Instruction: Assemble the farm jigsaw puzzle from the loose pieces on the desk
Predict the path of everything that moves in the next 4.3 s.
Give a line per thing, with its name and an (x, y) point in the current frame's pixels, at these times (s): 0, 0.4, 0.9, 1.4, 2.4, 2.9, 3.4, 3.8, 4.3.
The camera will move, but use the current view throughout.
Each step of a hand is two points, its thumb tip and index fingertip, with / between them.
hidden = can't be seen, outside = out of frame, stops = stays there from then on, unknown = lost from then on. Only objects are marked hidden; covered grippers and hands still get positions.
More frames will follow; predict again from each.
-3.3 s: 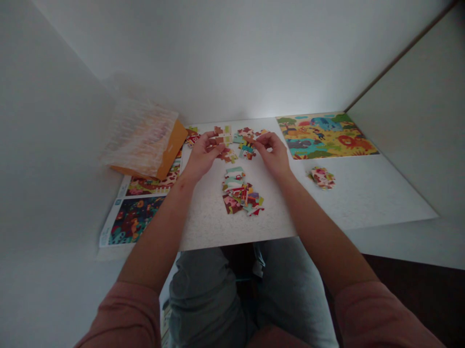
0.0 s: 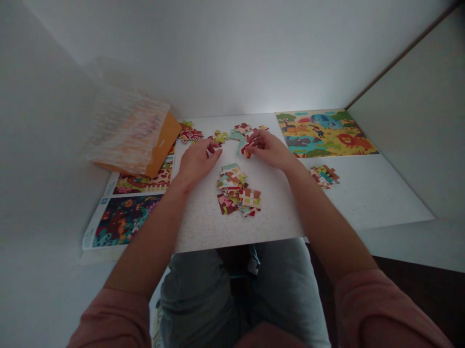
pale blue and red puzzle piece: (244, 150) (234, 164) stops
maroon and peach puzzle piece: (243, 128) (243, 128) (243, 128) (240, 137) (237, 139) (277, 155) (325, 175) stops
lime green puzzle piece: (221, 136) (221, 136) (221, 140) (217, 141) (215, 144) (214, 137) stops
left hand: (221, 151)/(218, 151) (217, 152)/(215, 139) (221, 156)/(222, 141) (220, 154)/(217, 144) (218, 151)/(208, 142) (212, 146)/(213, 128) (210, 139)/(210, 129) (208, 136)/(210, 128) (215, 145)/(212, 128)
right hand: (240, 151)/(247, 144) (254, 141)/(252, 135) (243, 147)/(240, 133) (240, 147)/(242, 145) (238, 147)/(239, 135) unknown

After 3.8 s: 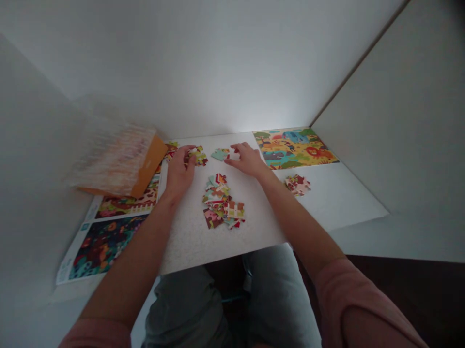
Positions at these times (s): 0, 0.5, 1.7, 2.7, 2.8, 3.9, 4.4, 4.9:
pale blue sky puzzle piece: (220, 155) (220, 154) (214, 157) (204, 189) stops
lime green puzzle piece: (198, 154) (198, 156) (195, 155) (212, 161) (214, 160) hidden (300, 184) (300, 184)
red striped puzzle piece: (241, 148) (241, 148) (241, 148) (241, 148) (241, 148) (241, 148) (239, 150) (226, 149)
left hand: (194, 156)/(195, 148) (201, 163)/(197, 148) (201, 162)/(192, 149) (216, 171)/(212, 151) (216, 170)/(211, 151) (202, 168)/(204, 158) (204, 169)/(197, 161) (198, 158)/(192, 153)
right hand: (227, 160)/(228, 150) (224, 160)/(224, 153) (216, 165)/(220, 155) (214, 157)/(222, 160) (215, 157)/(224, 160) (253, 156)/(260, 154) (241, 157)/(245, 150) (228, 147)/(237, 146)

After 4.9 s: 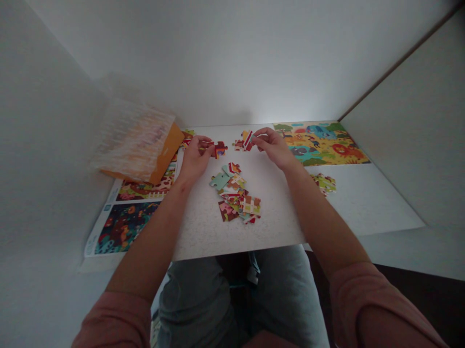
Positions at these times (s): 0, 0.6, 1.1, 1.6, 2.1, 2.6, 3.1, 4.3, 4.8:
dark red puzzle piece: (219, 149) (244, 144) hidden hidden hidden hidden hidden hidden hidden
red striped puzzle piece: (246, 139) (253, 145) (322, 183) (327, 181) stops
cow-spotted puzzle piece: (238, 145) (238, 145) (238, 145) (240, 144) (243, 194) stops
red barn window puzzle piece: hidden hidden hidden (198, 146) (198, 144) (204, 147) (207, 149) (230, 176) (230, 176)
left hand: (214, 148)/(209, 142) (223, 140)/(217, 144) (217, 140)/(211, 144) (207, 152)/(202, 145) (204, 154)/(200, 146) (209, 157)/(206, 147) (209, 154)/(203, 143) (210, 158)/(203, 149) (211, 155)/(204, 141)
right hand: (247, 137)/(255, 137) (249, 140)/(260, 137) (325, 169)/(337, 170) (238, 150)/(243, 143) (233, 162)/(239, 157) (235, 158)/(240, 157) (234, 161)/(237, 159) (232, 159)/(239, 161) (234, 157)/(238, 156)

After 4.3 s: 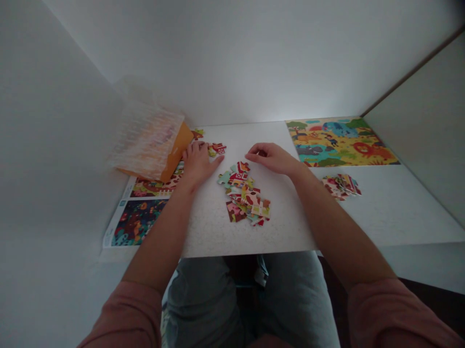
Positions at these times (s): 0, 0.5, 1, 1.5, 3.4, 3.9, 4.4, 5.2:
red and green barn puzzle piece: (218, 150) (219, 147) (239, 145) (243, 140) (246, 141) (309, 107) (326, 187) (326, 188)
olive green puzzle piece: hidden (210, 145) (230, 144) (223, 143) (236, 142) hidden hidden hidden
left hand: (219, 157)/(212, 148) (220, 154)/(213, 140) (233, 152)/(227, 137) (221, 136)/(216, 137) (238, 143)/(232, 146) (223, 137)/(221, 142) (223, 138)/(222, 143) (207, 151)/(195, 139)
right hand: (241, 158)/(249, 160) (243, 157)/(247, 155) (242, 144)/(248, 149) (244, 140)/(253, 145) (249, 136)/(254, 142) (325, 102)/(321, 115) (331, 183)/(334, 187) (199, 140)/(201, 137)

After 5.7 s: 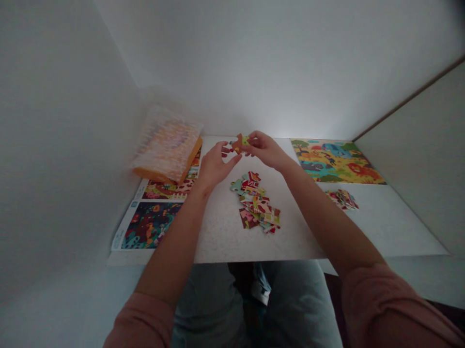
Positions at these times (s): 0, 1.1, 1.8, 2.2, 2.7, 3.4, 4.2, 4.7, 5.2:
orange-brown and green puzzle piece: (241, 145) (348, 198) (405, 224) stops
brown puzzle piece with pink pig: (249, 218) (249, 218) (249, 218) (249, 218) (249, 218) (249, 218) (237, 202) (230, 191) (230, 183)
pale blue and green puzzle piece: hidden hidden (273, 202) (273, 202) (273, 202) (273, 202) (273, 202) (274, 208) (283, 193)
left hand: (238, 156)/(231, 145) (265, 198)/(263, 179) (252, 179)/(242, 159) (248, 181)/(232, 153) (242, 175)/(236, 152) (241, 163)/(233, 152) (239, 188)/(238, 177) (249, 213)/(247, 191) (231, 192)/(229, 172)
right hand: (236, 147)/(248, 145) (353, 189)/(357, 196) (253, 178)/(255, 162) (250, 180)/(243, 166) (254, 190)/(249, 168) (312, 208)/(296, 197) (315, 204)/(304, 190) (273, 213)/(263, 195) (272, 196)/(275, 185)

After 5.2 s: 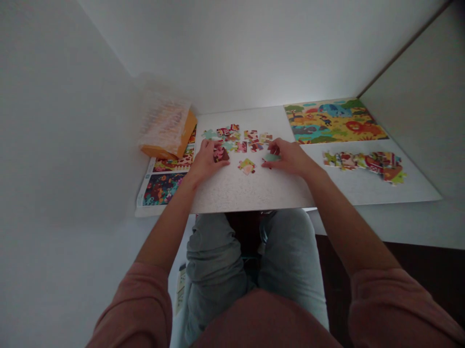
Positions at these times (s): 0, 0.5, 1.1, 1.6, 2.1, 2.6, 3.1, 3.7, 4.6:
brown puzzle piece with pink pig: (220, 153) (225, 133) (226, 136) (229, 134) (229, 132) (231, 131) (231, 130) (231, 130) (228, 146)
brown and green edge puzzle piece: hidden (262, 140) (251, 137) (251, 131) (252, 130) (254, 128) (255, 126) (257, 124) hidden
pale blue and green puzzle piece: (270, 158) (267, 152) (262, 143) (262, 143) (262, 143) (262, 143) (262, 143) (262, 143) hidden
left hand: (225, 163)/(222, 146) (235, 141)/(230, 128) (231, 134)/(222, 127) (233, 137)/(228, 129) (230, 134)/(224, 130) (231, 128)/(222, 133) (231, 126)/(223, 133) (229, 126)/(222, 132) (221, 145)/(220, 145)
right hand: (263, 163)/(266, 153) (255, 139)/(258, 137) (251, 136)/(252, 127) (254, 130)/(264, 128) (255, 128)/(265, 128) (256, 128)/(267, 127) (259, 125)/(267, 126) (261, 123)/(270, 124) (244, 153)/(242, 144)

